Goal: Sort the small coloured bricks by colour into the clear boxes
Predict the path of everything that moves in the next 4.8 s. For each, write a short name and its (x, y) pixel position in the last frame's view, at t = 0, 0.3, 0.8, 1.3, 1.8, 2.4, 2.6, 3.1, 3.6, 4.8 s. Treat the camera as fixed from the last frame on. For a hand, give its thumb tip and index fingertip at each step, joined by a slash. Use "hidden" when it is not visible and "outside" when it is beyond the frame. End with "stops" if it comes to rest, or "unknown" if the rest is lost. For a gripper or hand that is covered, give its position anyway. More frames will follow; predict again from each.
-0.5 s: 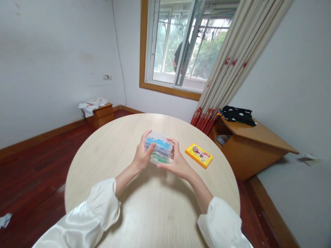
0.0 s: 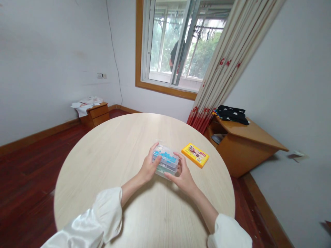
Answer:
stack of clear boxes with coloured bricks: (166, 161) (171, 162) (201, 150) stops
small clear lidded box: (158, 149) (158, 149) (158, 149) (158, 149) (158, 149) (158, 149) (158, 149) (157, 148) (179, 137) (207, 144)
bunch of tiny yellow bricks: (159, 150) (159, 150) (159, 150) (159, 150) (159, 150) (159, 150) (159, 150) (158, 149) hidden (208, 146)
left hand: (160, 155)/(158, 144) (165, 159)/(162, 142) (145, 166)/(144, 153) (145, 166)/(144, 154) (145, 166)/(144, 155) (145, 164)/(140, 172) (141, 163)/(138, 172) (141, 165)/(137, 174) (141, 165)/(136, 174) (136, 172)/(135, 147)
right hand: (165, 173)/(173, 154) (172, 173)/(180, 155) (200, 155)/(208, 143) (199, 156)/(208, 145) (204, 152)/(209, 147) (179, 156)/(185, 140) (161, 156)/(162, 137) (163, 154)/(159, 149) (183, 143)/(181, 135) (158, 159)/(163, 139)

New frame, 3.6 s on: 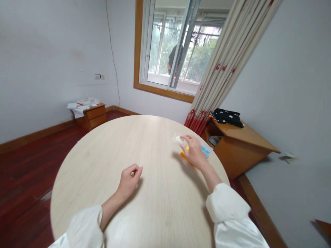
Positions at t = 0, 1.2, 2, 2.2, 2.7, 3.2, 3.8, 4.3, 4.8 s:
small clear lidded box: (180, 140) (206, 146) stops
left hand: (142, 168)/(138, 177) (137, 175)/(136, 150) (138, 181)/(139, 160) unknown
right hand: (183, 145)/(181, 138) (159, 162)/(164, 142) (150, 174)/(154, 159) (150, 174)/(154, 159) unknown

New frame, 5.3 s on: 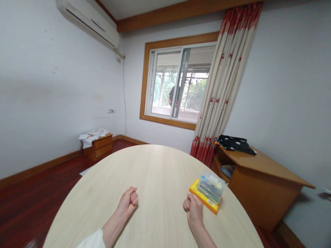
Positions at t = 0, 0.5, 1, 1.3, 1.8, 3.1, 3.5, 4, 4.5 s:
stack of clear boxes with coloured bricks: (210, 188) (210, 188) (210, 188) (210, 188) hidden (200, 186) (192, 186) (174, 183) (169, 182)
flat yellow box: (205, 196) (205, 196) (205, 196) (205, 196) hidden (197, 194) (189, 195) (171, 194) (167, 196)
small clear lidded box: (216, 181) (216, 181) (216, 181) (216, 181) hidden (205, 180) (197, 179) (179, 176) (173, 175)
bunch of tiny yellow bricks: (218, 184) (218, 184) (218, 184) (218, 184) hidden (206, 182) (198, 182) (180, 178) (174, 177)
left hand: (137, 188)/(128, 194) (136, 188)/(128, 193) (141, 192)/(133, 192) (141, 188)/(142, 180) (133, 180)/(140, 178) (128, 179)/(140, 178) (127, 179)/(140, 179) (129, 181)/(141, 180) (144, 174)/(144, 173)
right hand: (188, 192)/(194, 203) (189, 192)/(195, 204) (200, 198)/(201, 205) (207, 193)/(232, 186) unknown

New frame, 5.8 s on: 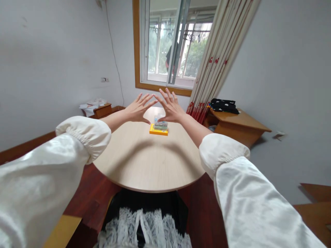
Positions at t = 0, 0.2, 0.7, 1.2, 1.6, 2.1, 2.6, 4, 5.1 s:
stack of clear boxes with coloured bricks: (161, 124) (161, 124) (161, 124) (161, 124) (161, 124) (161, 124) (161, 124) (161, 124) (154, 120)
flat yellow box: (159, 130) (159, 130) (159, 130) (159, 130) (159, 130) (159, 130) (159, 130) (159, 130) (152, 125)
left hand: (153, 118)/(154, 99) (151, 116)/(154, 98) (144, 130)/(149, 114) (149, 137)/(154, 129) (151, 138)/(156, 134) (147, 137)/(155, 135) (147, 134)/(155, 134) (149, 138)/(157, 132) (150, 125)/(145, 120)
right hand: (158, 122)/(154, 95) (152, 130)/(147, 103) (147, 141)/(135, 125) (150, 146)/(137, 144) (152, 141)/(138, 138) (151, 134)/(138, 130) (151, 132)/(138, 131) (150, 136)/(140, 136) (155, 127)/(165, 117)

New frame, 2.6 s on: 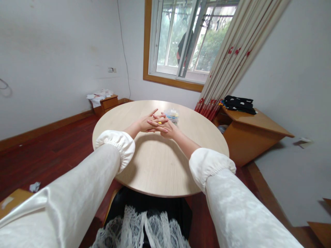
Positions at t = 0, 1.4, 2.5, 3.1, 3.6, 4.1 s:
stack of clear boxes with coloured bricks: (172, 118) (172, 118) (165, 116) (152, 110) stops
flat yellow box: (160, 123) (160, 123) (162, 120) (150, 114) stops
small clear lidded box: (174, 113) (174, 113) (167, 109) (153, 103) stops
bunch of tiny yellow bricks: (175, 114) (175, 114) (168, 110) (154, 104) (154, 101) hidden
left hand: (157, 130)/(166, 131) (159, 135)/(167, 129) (159, 120)/(154, 115) (148, 115)/(144, 111) (147, 115)/(143, 110) (149, 116)/(146, 109)
right hand: (161, 129)/(147, 126) (160, 133)/(150, 132) (165, 122)/(177, 112) (154, 116)/(159, 108) (154, 111)/(158, 101) (154, 105)/(155, 103)

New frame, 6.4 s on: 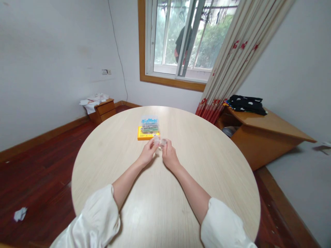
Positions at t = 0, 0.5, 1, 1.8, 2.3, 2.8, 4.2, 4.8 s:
small clear lidded box: (159, 143) (164, 149) (165, 155) (155, 138) (188, 135) (198, 137) stops
left hand: (160, 143)/(161, 139) (166, 158)/(167, 144) (165, 164)/(170, 150) (148, 135)/(151, 131) (149, 137)/(152, 133) (141, 136)/(145, 134) (137, 135)/(142, 135) (139, 134)/(146, 135)
right hand: (164, 145)/(162, 140) (172, 144)/(168, 143) (169, 146)/(166, 144) (158, 148)/(159, 140) (191, 138)/(189, 138) (203, 141)/(201, 140) (157, 131)/(157, 118) (148, 129)/(147, 119)

